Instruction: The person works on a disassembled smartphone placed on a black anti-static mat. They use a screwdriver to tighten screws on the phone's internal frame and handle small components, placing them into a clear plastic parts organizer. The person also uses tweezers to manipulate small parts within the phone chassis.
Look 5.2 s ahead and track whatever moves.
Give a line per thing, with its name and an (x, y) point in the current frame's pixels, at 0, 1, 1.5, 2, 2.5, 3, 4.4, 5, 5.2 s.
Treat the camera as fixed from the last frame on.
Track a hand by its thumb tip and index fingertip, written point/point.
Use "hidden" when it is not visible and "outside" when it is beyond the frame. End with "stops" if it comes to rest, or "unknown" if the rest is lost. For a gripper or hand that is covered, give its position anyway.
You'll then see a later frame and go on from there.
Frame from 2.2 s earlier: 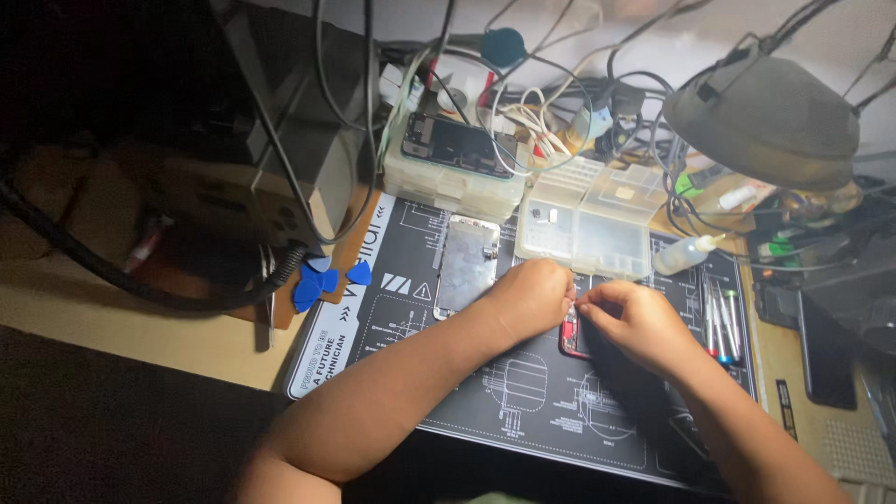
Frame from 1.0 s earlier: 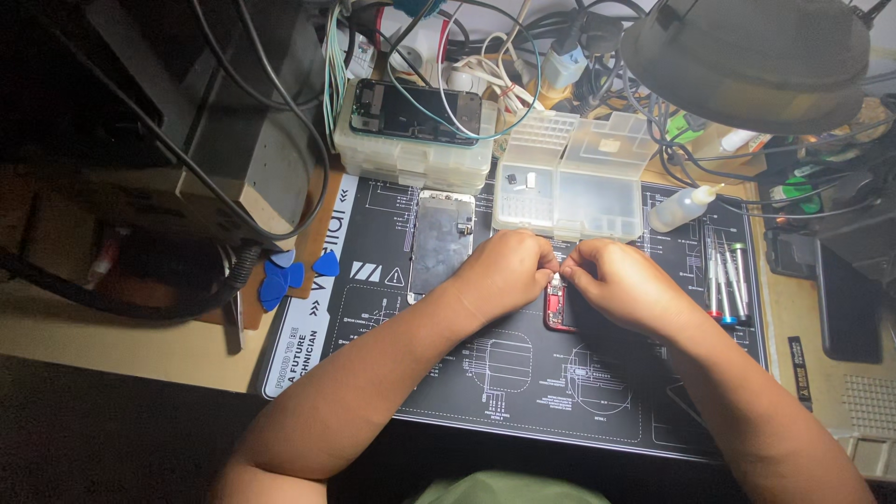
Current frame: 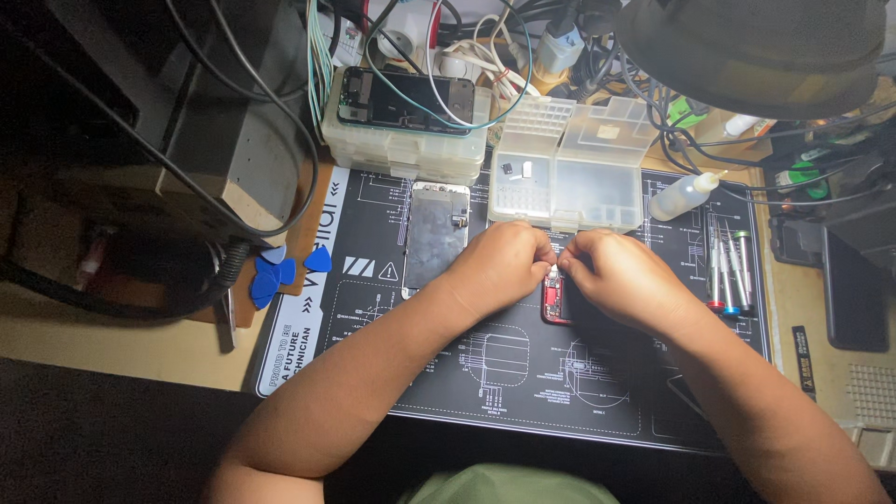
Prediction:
red opened smartphone chassis: (568, 298) (602, 292) (602, 293) (603, 293) (603, 293) (608, 296) (590, 295) stops
small dual-lens camera module: (553, 270) (557, 272) (554, 275) (553, 274) (552, 275) hidden (566, 346) stops
left hand: (543, 264)/(544, 266) (544, 264)/(547, 265) (542, 265)/(545, 266) (539, 264)/(549, 268) (544, 266)/(550, 268) (559, 350)/(573, 256) (551, 357)/(568, 246) (558, 358)/(566, 239) (559, 358)/(567, 239)
right hand: (572, 263)/(572, 266) (604, 281)/(574, 275) (600, 287)/(565, 276) (603, 287)/(561, 281) (605, 286)/(558, 278) (655, 319)/(676, 299) (605, 325)/(604, 320) (584, 353)/(581, 351) (583, 350)/(584, 350)

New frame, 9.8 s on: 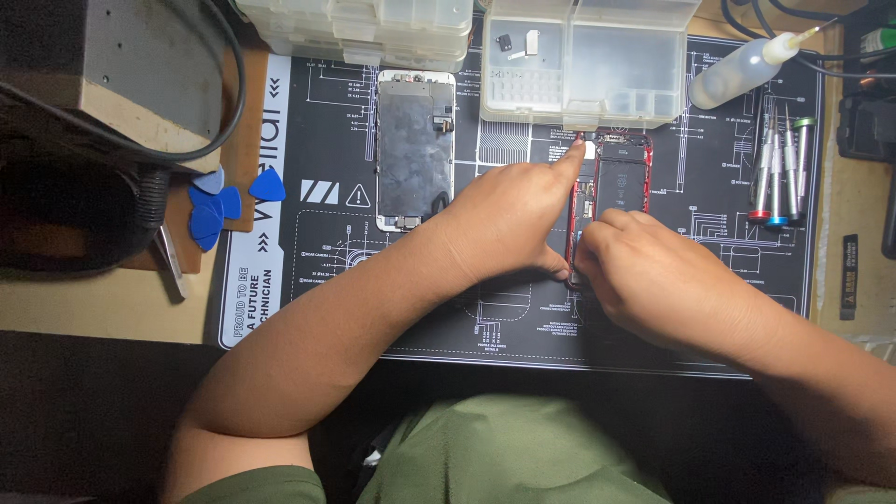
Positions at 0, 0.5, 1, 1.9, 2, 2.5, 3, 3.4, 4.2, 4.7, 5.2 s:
red opened smartphone chassis: (610, 207) (611, 206) (609, 208) (610, 207) (610, 207) (610, 209) (611, 208) (611, 208) (615, 207) (615, 222) (594, 246)
small dual-lens camera module: hidden (578, 276) (578, 277) (577, 277) (578, 277) (579, 277) (580, 277) (528, 213) stops
left hand: (565, 286)/(580, 139) (567, 286)/(579, 139) (569, 285)/(578, 140) (567, 286)/(579, 139) (567, 285)/(578, 140) (565, 283)/(580, 139) (567, 285)/(580, 140) (563, 282)/(581, 140) (657, 277)/(579, 214) (596, 294)/(598, 166) (544, 257)/(546, 202)
right hand: (590, 268)/(600, 272) (584, 267)/(592, 270) (590, 275)/(584, 274) (582, 261)/(605, 271) (582, 261)/(606, 271) (598, 264)/(604, 267) (594, 267)/(591, 273) (605, 263)/(598, 262) (712, 212)/(697, 206) (685, 219)/(687, 203) (606, 302)/(599, 196)

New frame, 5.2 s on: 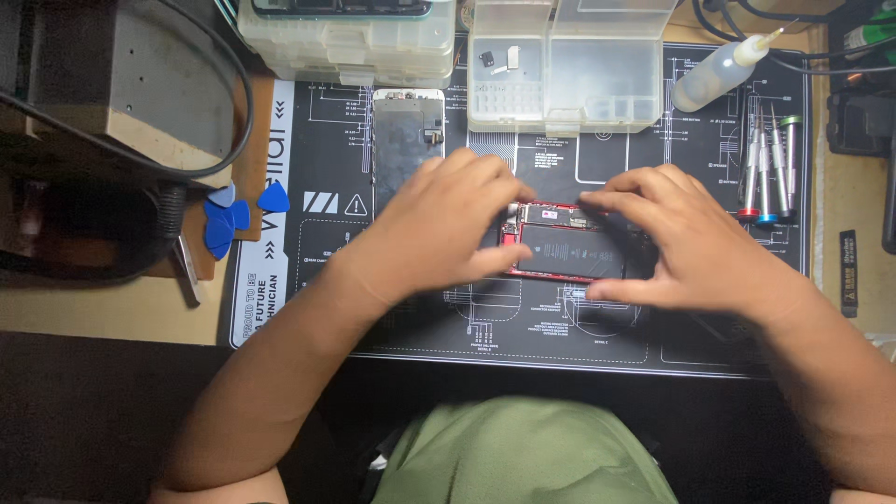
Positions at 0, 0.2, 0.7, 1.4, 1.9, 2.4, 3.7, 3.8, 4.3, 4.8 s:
small dual-lens camera module: (511, 218) (511, 218) (519, 214) (519, 212) (521, 212) (519, 211) (554, 43) (551, 44) (536, 50) hidden
left hand: (528, 256)/(529, 204) (500, 214)/(499, 207) (506, 208)/(508, 214) (500, 200)/(503, 201) (518, 221)/(516, 211) (514, 222)/(510, 207) (542, 47)/(538, 42) (539, 50)/(534, 42) (527, 59)/(517, 51) (520, 68)/(516, 70)
right hand: (591, 300)/(582, 198) (593, 292)/(580, 197) (604, 283)/(585, 199) stops

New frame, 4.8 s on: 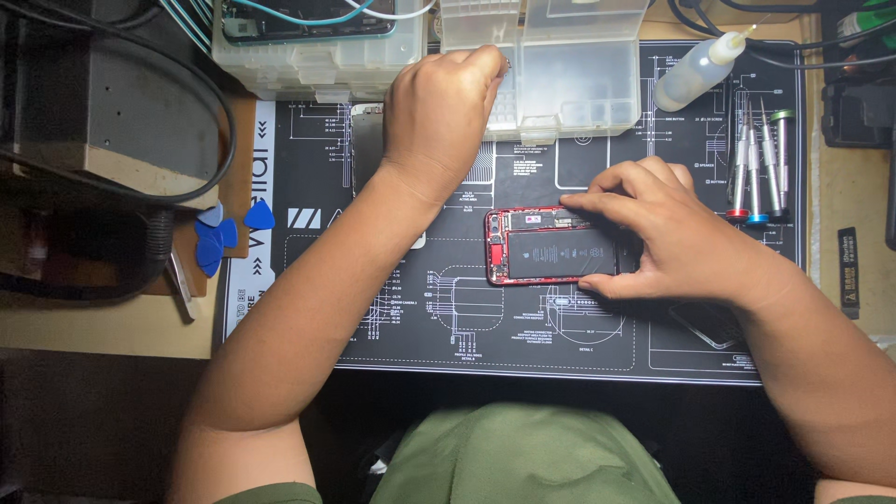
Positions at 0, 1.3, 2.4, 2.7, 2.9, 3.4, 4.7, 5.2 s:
left hand: (489, 80)/(485, 82) (482, 229)/(491, 215) (481, 230)/(490, 209) (463, 230)/(492, 210) (511, 274)/(493, 206) (515, 288)/(491, 207) (509, 283)/(486, 212) (509, 283)/(489, 211)
right hand: (584, 289)/(563, 206) (585, 291)/(566, 205) (584, 288)/(562, 202) (588, 285)/(572, 206) (589, 279)/(575, 209) (595, 274)/(576, 211) (775, 150)/(795, 171) (776, 146)/(793, 150)

